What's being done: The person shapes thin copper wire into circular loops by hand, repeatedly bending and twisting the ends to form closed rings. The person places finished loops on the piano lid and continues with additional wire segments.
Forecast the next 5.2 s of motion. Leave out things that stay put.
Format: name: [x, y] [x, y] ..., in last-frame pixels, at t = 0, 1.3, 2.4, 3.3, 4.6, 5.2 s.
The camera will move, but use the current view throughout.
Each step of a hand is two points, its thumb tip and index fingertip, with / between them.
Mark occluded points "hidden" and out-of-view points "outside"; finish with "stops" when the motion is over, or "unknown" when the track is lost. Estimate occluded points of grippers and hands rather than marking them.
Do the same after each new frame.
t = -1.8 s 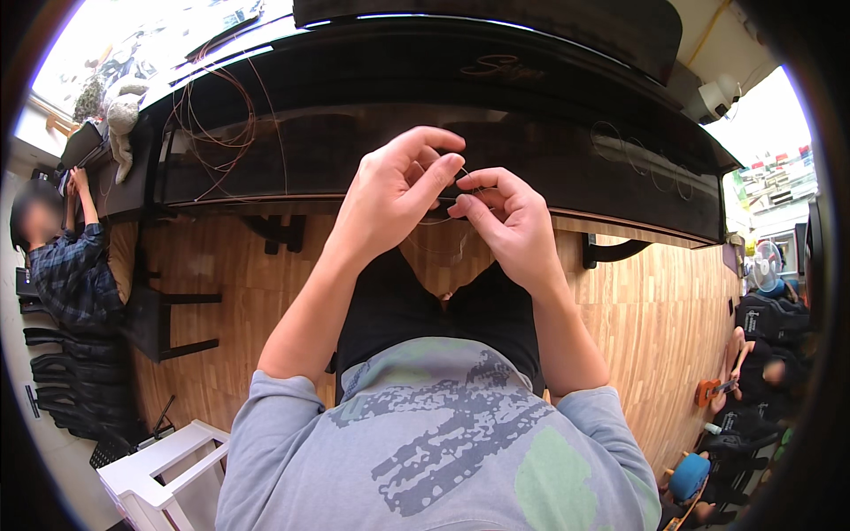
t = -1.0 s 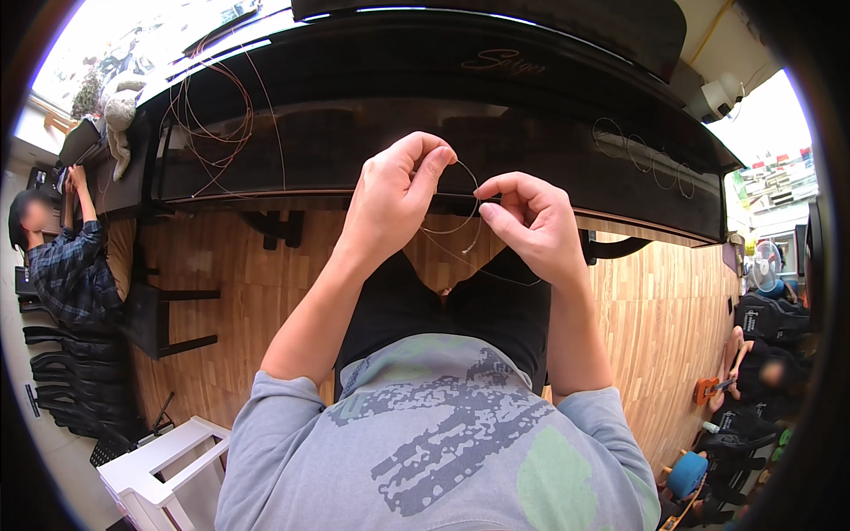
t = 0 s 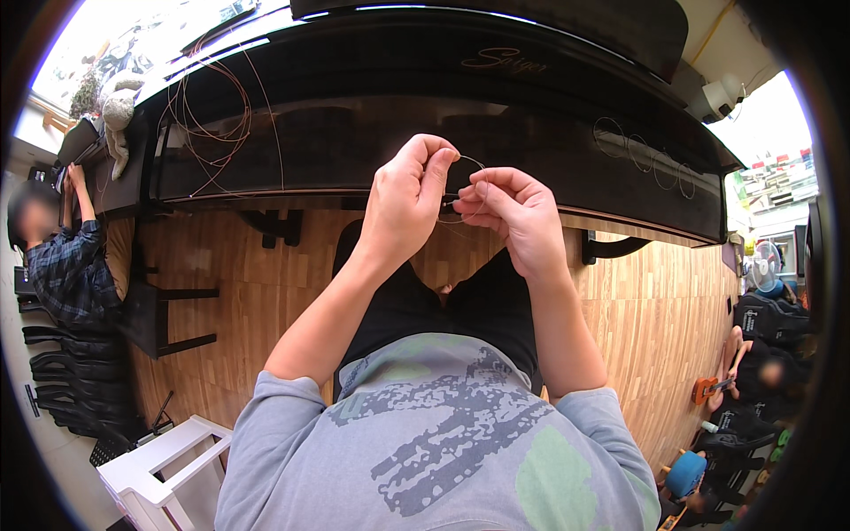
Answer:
thin metal wire loop: [454, 190] [463, 202] [459, 219] [459, 224] [468, 230] [465, 222]
left hand: [445, 154]/[449, 159] [463, 176]/[469, 177] [454, 172]/[461, 190] [465, 183]/[477, 196] [468, 199]/[475, 197] [466, 191]/[466, 188]
right hand: [484, 181]/[472, 175] [491, 188]/[485, 180] [499, 188]/[490, 175] [479, 204]/[490, 195] [489, 203]/[494, 201] [486, 207]/[497, 190]

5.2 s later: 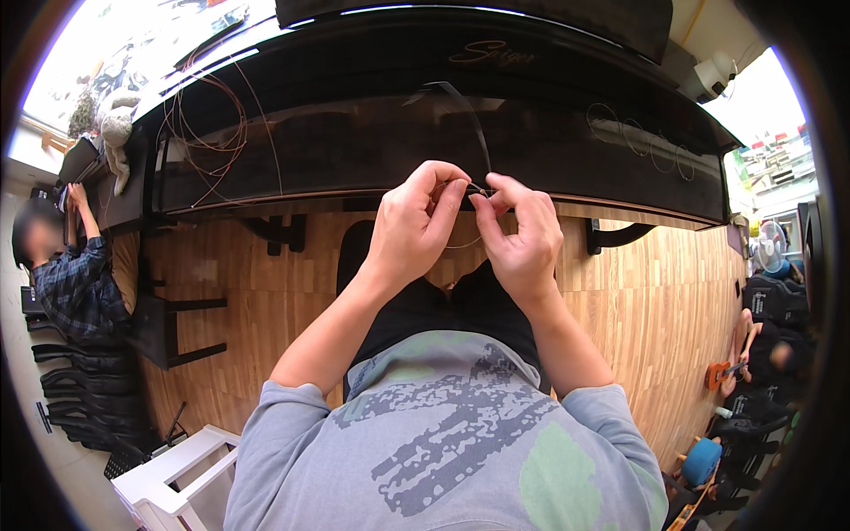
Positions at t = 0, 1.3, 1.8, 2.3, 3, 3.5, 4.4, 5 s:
thin metal wire loop: [460, 215] [484, 209] [474, 206] [487, 213] [484, 217] [484, 208] [461, 213] [453, 204]
left hand: [458, 184]/[458, 181] [456, 197]/[445, 159] [452, 193]/[459, 180] [464, 215]/[482, 187] [446, 193]/[462, 195] [478, 307]/[467, 287] [443, 193]/[448, 185] [438, 173]/[443, 171]
right hand: [480, 199]/[489, 180] [491, 178]/[485, 174] [491, 176]/[485, 173] [489, 179]/[482, 176] [483, 182]/[476, 179] [497, 176]/[492, 171] [487, 188]/[479, 175] [446, 258]/[429, 245]

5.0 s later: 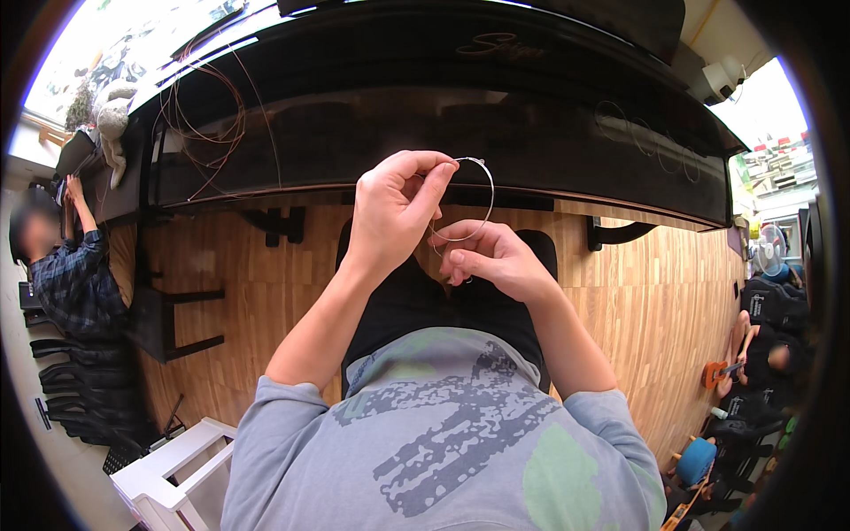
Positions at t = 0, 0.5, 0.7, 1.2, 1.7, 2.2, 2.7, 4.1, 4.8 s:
thin metal wire loop: [460, 200] [442, 196] [438, 190] [444, 187] [447, 184] [437, 121] [429, 142] [441, 152] [465, 201]
left hand: [445, 169]/[450, 167] [448, 165]/[462, 171] [450, 164]/[462, 171] [447, 165]/[459, 164] [432, 159]/[432, 156] [415, 147]/[422, 154] [404, 145]/[423, 149] [406, 146]/[421, 140] [453, 167]/[471, 161]
right hand: [451, 256]/[433, 242] [442, 260]/[430, 249] [441, 253]/[439, 245] [467, 223]/[464, 216] [465, 236]/[458, 217] [532, 172]/[515, 177] [515, 178]/[498, 166] [514, 185]/[505, 176] [494, 204]/[475, 194]

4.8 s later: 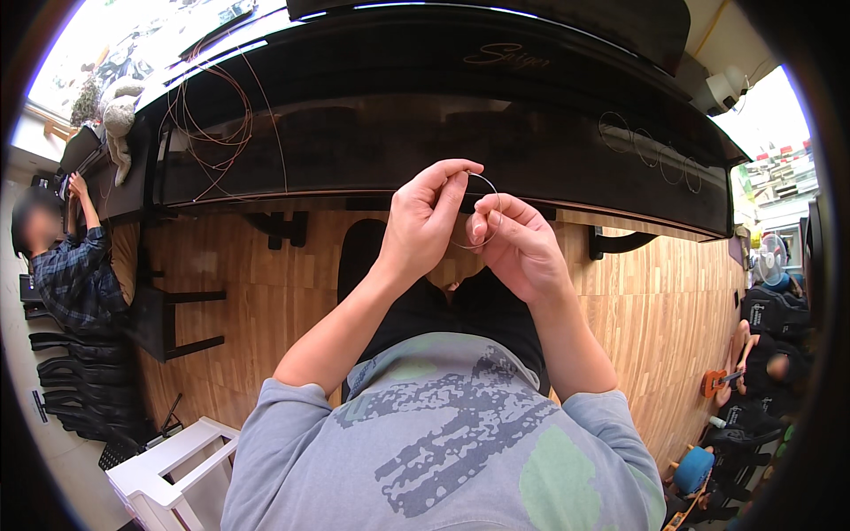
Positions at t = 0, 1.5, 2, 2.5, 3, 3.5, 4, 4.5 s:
thin metal wire loop: [469, 210] [450, 186] [469, 206] [457, 200] [457, 191] [446, 181] [471, 211] [465, 217]
left hand: [458, 176]/[475, 171] [425, 152]/[440, 142] [455, 173]/[473, 168] [442, 163]/[461, 160] [433, 158]/[446, 148] [417, 148]/[440, 143] [465, 174]/[485, 179] [461, 181]/[472, 185]
right hand: [498, 214]/[479, 203] [481, 217]/[467, 213] [483, 214]/[472, 200] [501, 231]/[477, 221] [495, 203]/[484, 202] [508, 206]/[490, 211] [495, 214]/[471, 226] [493, 218]/[477, 214]

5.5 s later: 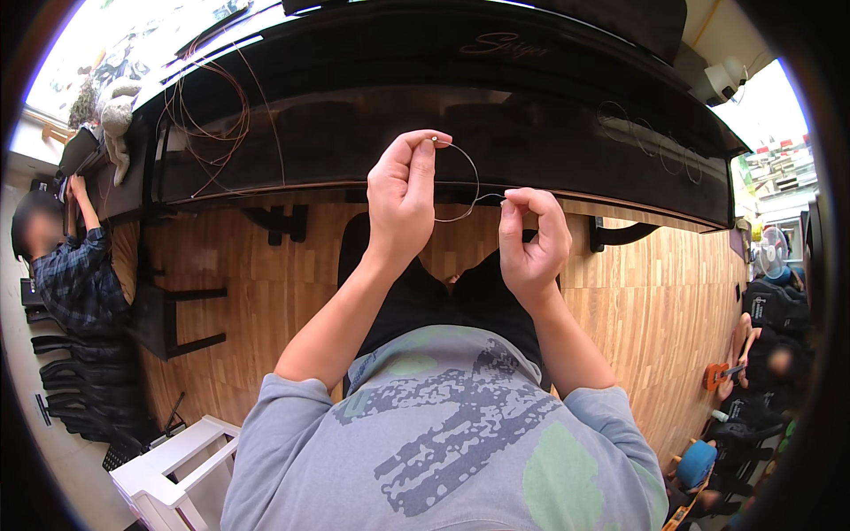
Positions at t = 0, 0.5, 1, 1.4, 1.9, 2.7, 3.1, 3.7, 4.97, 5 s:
thin metal wire loop: [446, 182] [463, 193] [467, 209] [470, 213] [457, 198] [463, 194] [472, 200] [482, 222] [470, 282] [470, 281]
left hand: [428, 142]/[445, 138] [451, 156]/[467, 155] [462, 165]/[483, 172] [463, 170]/[482, 174] [450, 163]/[461, 160] [448, 170]/[472, 147] [466, 195]/[469, 146] [473, 203]/[482, 192] [467, 244]/[488, 242] [467, 244]/[487, 242]
right hand: [509, 204]/[512, 196] [510, 177]/[501, 173] [508, 200]/[497, 194] [511, 204]/[498, 196] [489, 202]/[497, 185] [500, 190]/[499, 176] [501, 190]/[495, 183] [505, 205]/[504, 203] [516, 262]/[512, 254] [515, 260]/[512, 254]

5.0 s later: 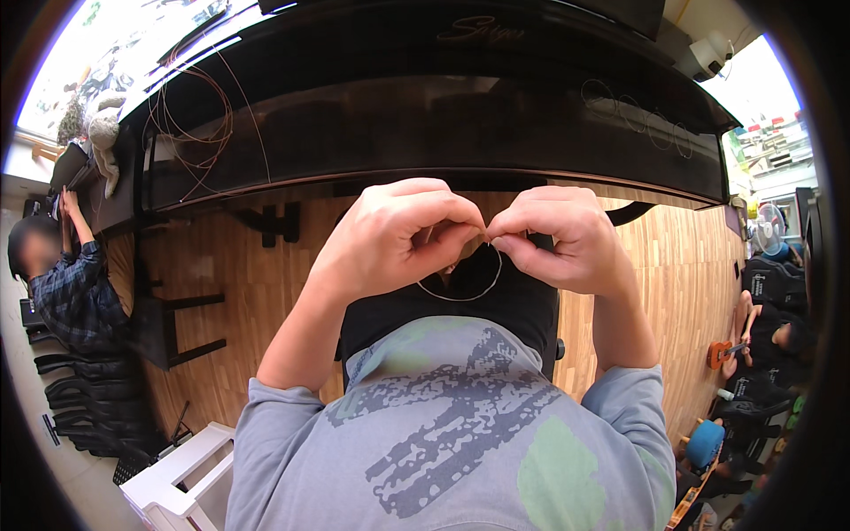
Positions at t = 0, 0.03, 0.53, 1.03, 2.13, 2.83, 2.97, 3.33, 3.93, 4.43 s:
thin metal wire loop: [458, 264] [458, 263] [460, 261] [456, 272] [460, 290] [478, 264] [482, 263] [484, 271] [487, 287] [480, 266]
left hand: [453, 225]/[474, 222] [453, 226]/[473, 222] [459, 217]/[471, 212] [463, 231]/[474, 228] [475, 261]/[489, 258] [470, 236]/[488, 229] [472, 246]/[490, 235] [468, 261]/[491, 250] [477, 281]/[484, 267] [455, 245]/[477, 239]
right hand: [505, 241]/[500, 233] [504, 239]/[500, 232] [507, 231]/[506, 222] [504, 246]/[502, 237] [505, 284]/[503, 276] [520, 246]/[514, 236] [520, 248]/[515, 239] [514, 261]/[508, 260] [506, 280]/[497, 282] [509, 260]/[507, 247]

